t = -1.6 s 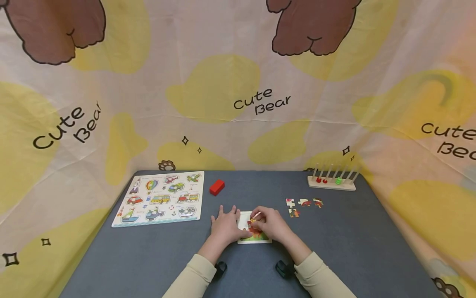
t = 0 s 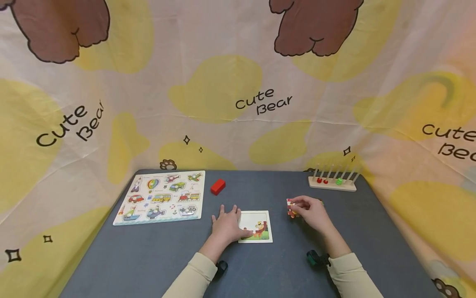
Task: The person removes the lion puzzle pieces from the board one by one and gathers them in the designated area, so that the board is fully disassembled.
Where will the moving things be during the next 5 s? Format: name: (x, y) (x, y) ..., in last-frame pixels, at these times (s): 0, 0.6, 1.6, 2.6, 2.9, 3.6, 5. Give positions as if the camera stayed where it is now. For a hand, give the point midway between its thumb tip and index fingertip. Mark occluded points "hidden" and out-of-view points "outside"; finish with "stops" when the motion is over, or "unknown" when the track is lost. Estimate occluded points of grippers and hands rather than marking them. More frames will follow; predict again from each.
lion mane puzzle piece: (292, 213) (308, 214) stops
lion face puzzle piece: (262, 226) (262, 226) (262, 226) (262, 226) (262, 226) (261, 225) (266, 217)
right hand: (289, 205) (304, 207) (306, 206) (279, 213) (267, 220) (259, 226) (265, 216)

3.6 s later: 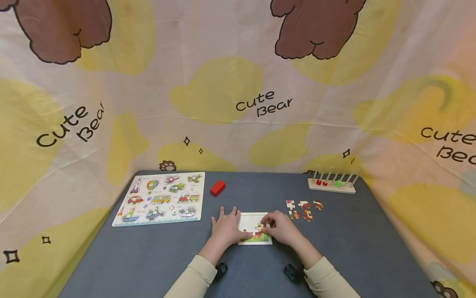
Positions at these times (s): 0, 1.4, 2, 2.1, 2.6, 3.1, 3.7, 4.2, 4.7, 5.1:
lion face puzzle piece: (261, 227) (266, 219) (285, 213) (288, 213) (306, 214) (320, 214) stops
right hand: (258, 228) (265, 218) (286, 212) (289, 212) (305, 211) (321, 211) (322, 214) (322, 208) (311, 206) (296, 212)

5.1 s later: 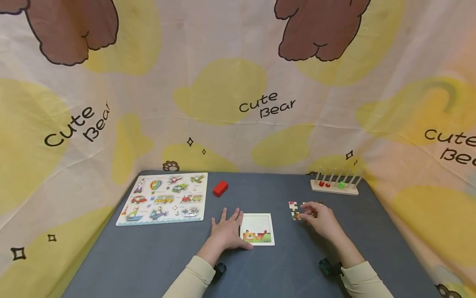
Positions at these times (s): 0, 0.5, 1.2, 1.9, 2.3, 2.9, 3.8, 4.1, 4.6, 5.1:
orange and green corner puzzle piece: (248, 237) (248, 237) (248, 237) (248, 237) (247, 236) (248, 235) (278, 225) (290, 225) (301, 227) (300, 227)
right hand: (298, 213) (281, 218) (258, 224) (245, 235) (247, 236) (245, 234) (275, 222) (288, 221) (298, 223) (298, 225)

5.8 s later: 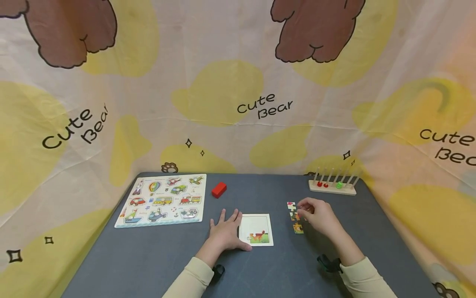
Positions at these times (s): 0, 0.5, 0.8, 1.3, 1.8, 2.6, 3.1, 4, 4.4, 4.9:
lion legs and grass puzzle piece: (256, 238) (256, 238) (256, 238) (256, 238) (254, 239) (253, 237) (263, 224) (304, 225) (313, 229) (312, 229)
right hand: (296, 211) (278, 215) (269, 218) (256, 226) (249, 238) (249, 236) (259, 224) (302, 221) (309, 226) (310, 228)

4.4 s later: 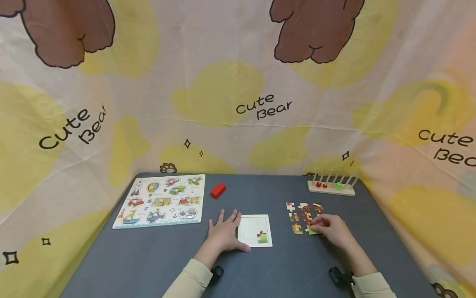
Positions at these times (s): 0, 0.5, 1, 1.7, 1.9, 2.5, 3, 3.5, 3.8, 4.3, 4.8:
green and red corner puzzle piece: (263, 238) (263, 238) (263, 238) (263, 238) (263, 238) (263, 238) (263, 237) (265, 237) (266, 233) (274, 228) (287, 224)
right hand: (308, 227) (309, 228) (308, 220) (289, 220) (285, 222) (266, 232) (256, 241) (257, 239) (260, 233) (269, 226) (283, 220)

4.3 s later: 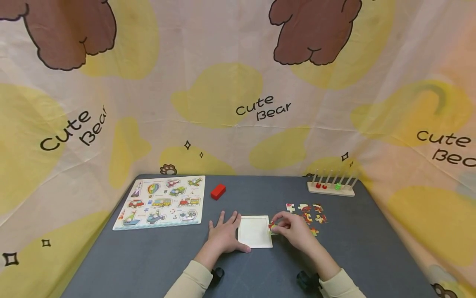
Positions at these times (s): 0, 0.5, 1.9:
green and red corner puzzle piece: (274, 228) (287, 225) (326, 230)
right hand: (269, 227) (283, 221) (324, 229)

